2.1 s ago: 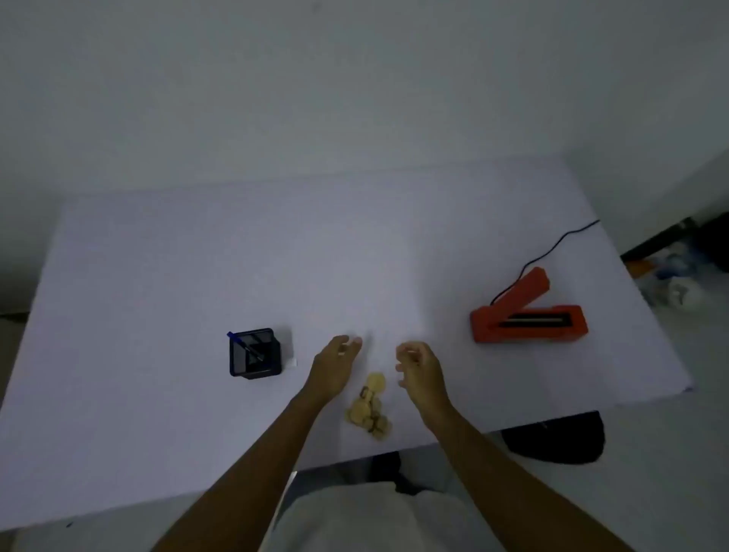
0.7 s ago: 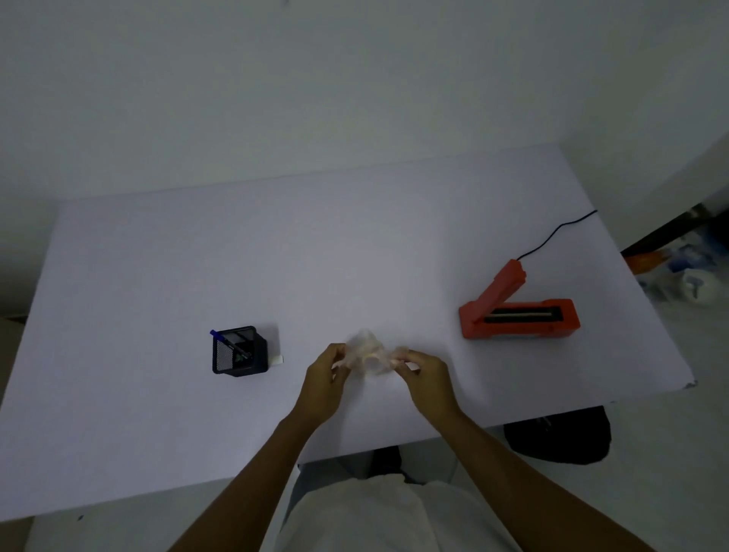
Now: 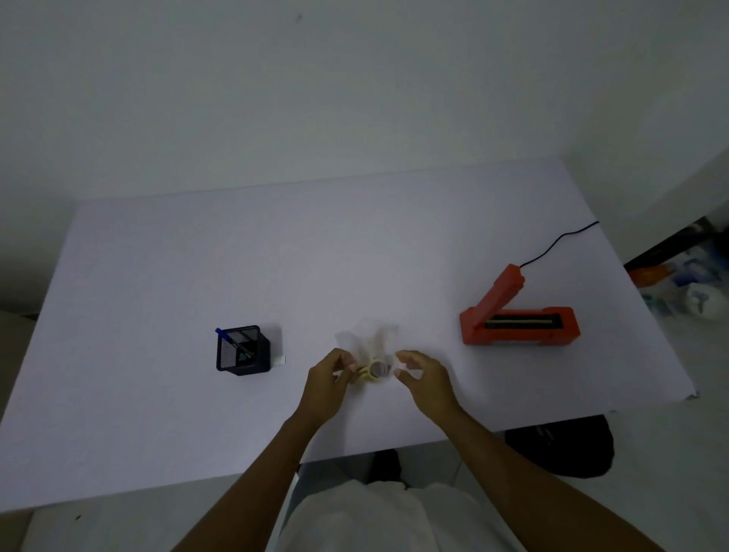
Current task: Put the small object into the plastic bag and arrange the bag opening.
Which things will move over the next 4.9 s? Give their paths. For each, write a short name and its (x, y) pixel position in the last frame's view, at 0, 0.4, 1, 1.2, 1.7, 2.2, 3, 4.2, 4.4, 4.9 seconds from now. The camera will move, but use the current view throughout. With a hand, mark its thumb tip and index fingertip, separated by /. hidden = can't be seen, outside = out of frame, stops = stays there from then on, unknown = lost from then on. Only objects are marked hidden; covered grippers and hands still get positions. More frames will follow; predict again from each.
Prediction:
clear plastic bag with small beige objects: (372, 360) (369, 362) (370, 375) (370, 375) (368, 369) (370, 375) (369, 378) (371, 363) (369, 366) (371, 370)
left hand: (353, 365)/(354, 367) (349, 366)/(353, 368) (360, 380)/(363, 380) (359, 380)/(362, 382) (354, 377)/(354, 377) (357, 375)/(352, 381) (355, 371)/(332, 378) (370, 391)/(371, 393) (387, 389)/(377, 395) (395, 389)/(378, 391)
right hand: (396, 373)/(396, 356) (377, 380)/(378, 359) (381, 391)/(380, 374) (378, 392)/(378, 379) (384, 378)/(382, 378) (384, 378)/(394, 384) (385, 378)/(408, 378) (371, 357)/(361, 371) (372, 354)/(362, 370) (374, 332)/(360, 346)

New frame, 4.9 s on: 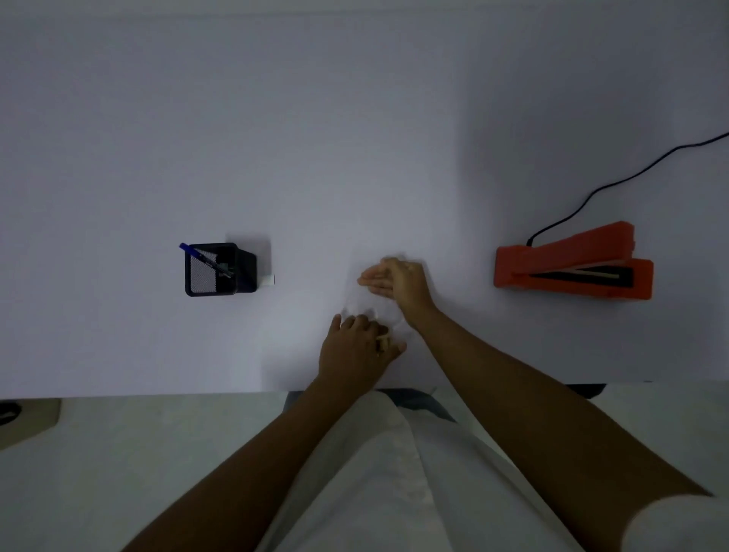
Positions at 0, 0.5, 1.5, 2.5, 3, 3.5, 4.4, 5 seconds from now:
left hand: (402, 341)/(382, 331) (396, 344)/(371, 322) (392, 349)/(370, 325) (385, 318)/(358, 314) (375, 263)/(350, 259) (383, 269)/(362, 253) stops
right hand: (385, 262)/(367, 277) (389, 240)/(373, 248) (351, 284)/(332, 297) (385, 226)/(365, 237) (386, 224)/(367, 237) (402, 219)/(381, 234) (397, 292)/(419, 277) (394, 278)/(398, 271)

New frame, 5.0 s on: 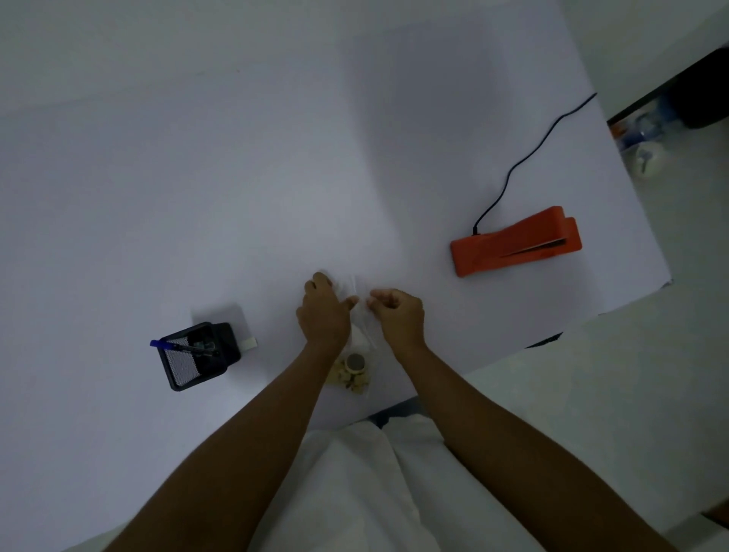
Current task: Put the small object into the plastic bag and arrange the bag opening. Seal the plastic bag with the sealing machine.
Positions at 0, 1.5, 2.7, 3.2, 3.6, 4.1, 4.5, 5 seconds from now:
clear plastic bag with small beige objects: (358, 339) (546, 295) (536, 296) (538, 296) stops
orange heat sealer with hinged arm: (516, 242) (516, 242) (575, 240) (581, 238) (564, 236) (551, 237) (531, 242) (519, 244)
left hand: (356, 298)/(329, 288) (530, 268)/(526, 273) (565, 249)/(548, 206) (591, 239)/(586, 198) (598, 237)/(595, 200) (588, 236)/(585, 205) (569, 244)/(565, 217) (564, 241)/(555, 221)
right hand: (371, 301)/(373, 293) (557, 279)/(548, 284) (553, 272)/(543, 281) stops

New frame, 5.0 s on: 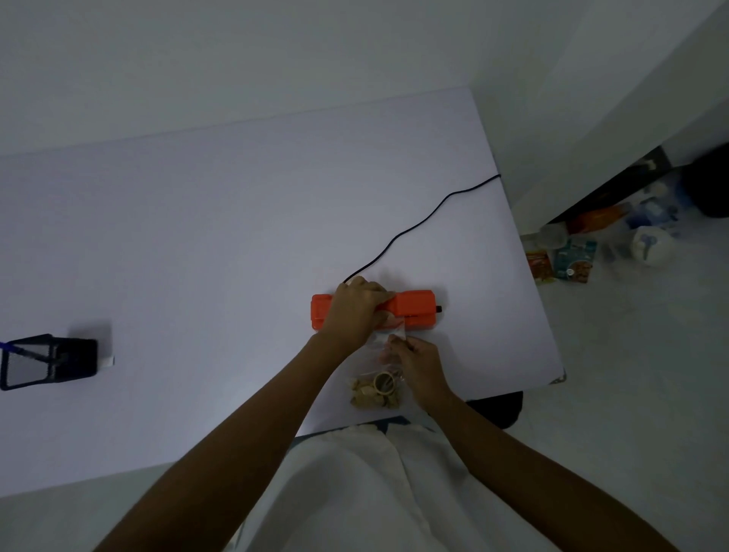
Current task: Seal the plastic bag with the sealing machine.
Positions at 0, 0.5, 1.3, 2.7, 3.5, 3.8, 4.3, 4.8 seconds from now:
orange heat sealer with hinged arm: (375, 310) (374, 311) (374, 312) (364, 311) (339, 307) stops
left hand: (393, 313)/(393, 291) (391, 310)/(392, 290) (388, 311)/(389, 297) (332, 313)/(325, 284) (252, 312)/(266, 306) (321, 329)/(332, 344) (336, 332)/(345, 339) (339, 330)/(347, 334)
right hand: (393, 339)/(384, 348) (392, 340)/(384, 346) (391, 341)/(383, 349) (390, 341)/(384, 349) (388, 342)/(383, 348) (389, 340)/(383, 347) (394, 337)/(388, 342) (397, 330)/(389, 334)

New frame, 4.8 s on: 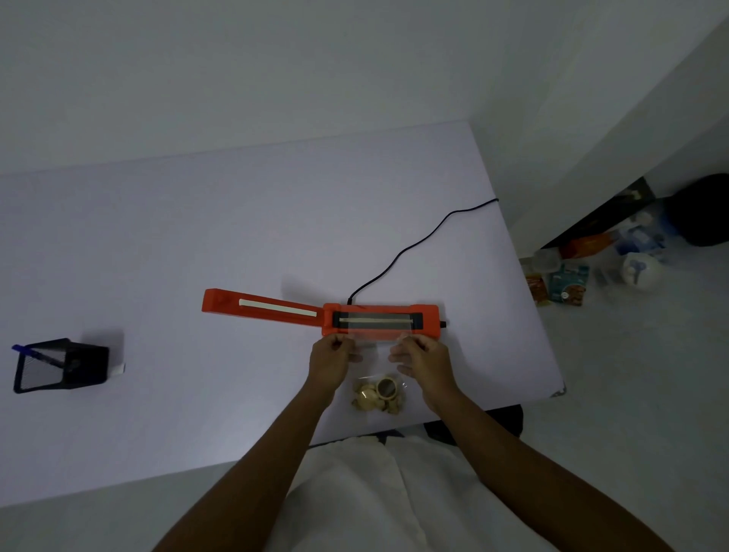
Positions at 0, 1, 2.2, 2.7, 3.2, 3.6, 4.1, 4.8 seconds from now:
clear plastic bag with small beige objects: (376, 368) (378, 365) (379, 360) (379, 356) (379, 354) (372, 349) (361, 339) (340, 343)
left hand: (350, 338)/(357, 343) (349, 340)/(357, 345) (349, 337)/(356, 345) (348, 339)/(356, 344) (349, 337)/(357, 342) (347, 334)/(356, 338) (344, 330)/(353, 337) (312, 329)/(323, 333)
right hand: (404, 340)/(397, 343) (406, 339)/(403, 340) (403, 331)/(401, 330) (401, 330)/(397, 327) (397, 329)/(393, 324) (388, 326)/(384, 321) (376, 324)/(373, 316) (373, 324)/(368, 327)

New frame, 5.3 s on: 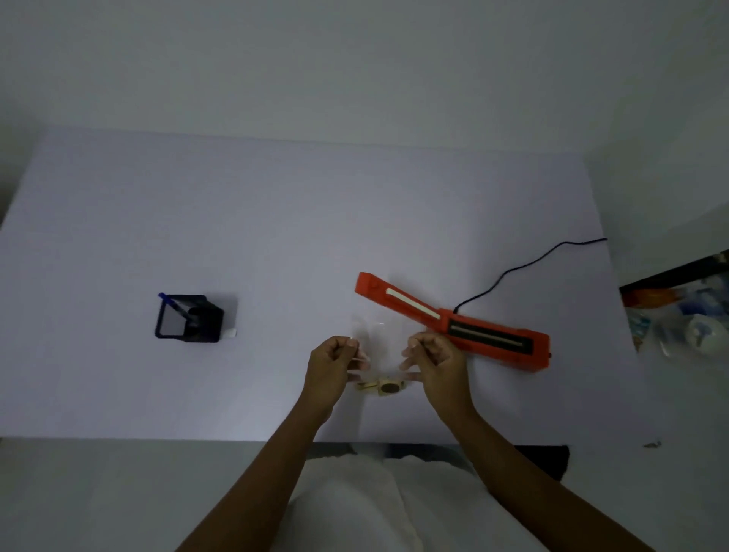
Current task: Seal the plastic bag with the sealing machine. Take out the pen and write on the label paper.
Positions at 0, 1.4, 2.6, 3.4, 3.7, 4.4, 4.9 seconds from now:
clear plastic bag with small beige objects: (383, 361) (309, 320) (306, 334) stops
blue pen: (177, 307) (177, 307) (172, 304) (181, 294) (191, 306) (215, 300) (203, 295)
blue pen cap: hidden hidden hidden (122, 304) (128, 313) (133, 329) (132, 336)
left hand: (350, 345)/(360, 350) (285, 289)/(288, 305) (156, 299)/(161, 287) (115, 292)/(94, 323) (132, 303)/(107, 334) (131, 331)/(130, 338) (132, 339)/(135, 341)
right hand: (412, 346)/(410, 345) (335, 291)/(337, 295) (187, 315)/(189, 313) (164, 276)/(146, 295) (182, 294)/(163, 306) (180, 299)/(195, 313) (191, 303)/(184, 313)

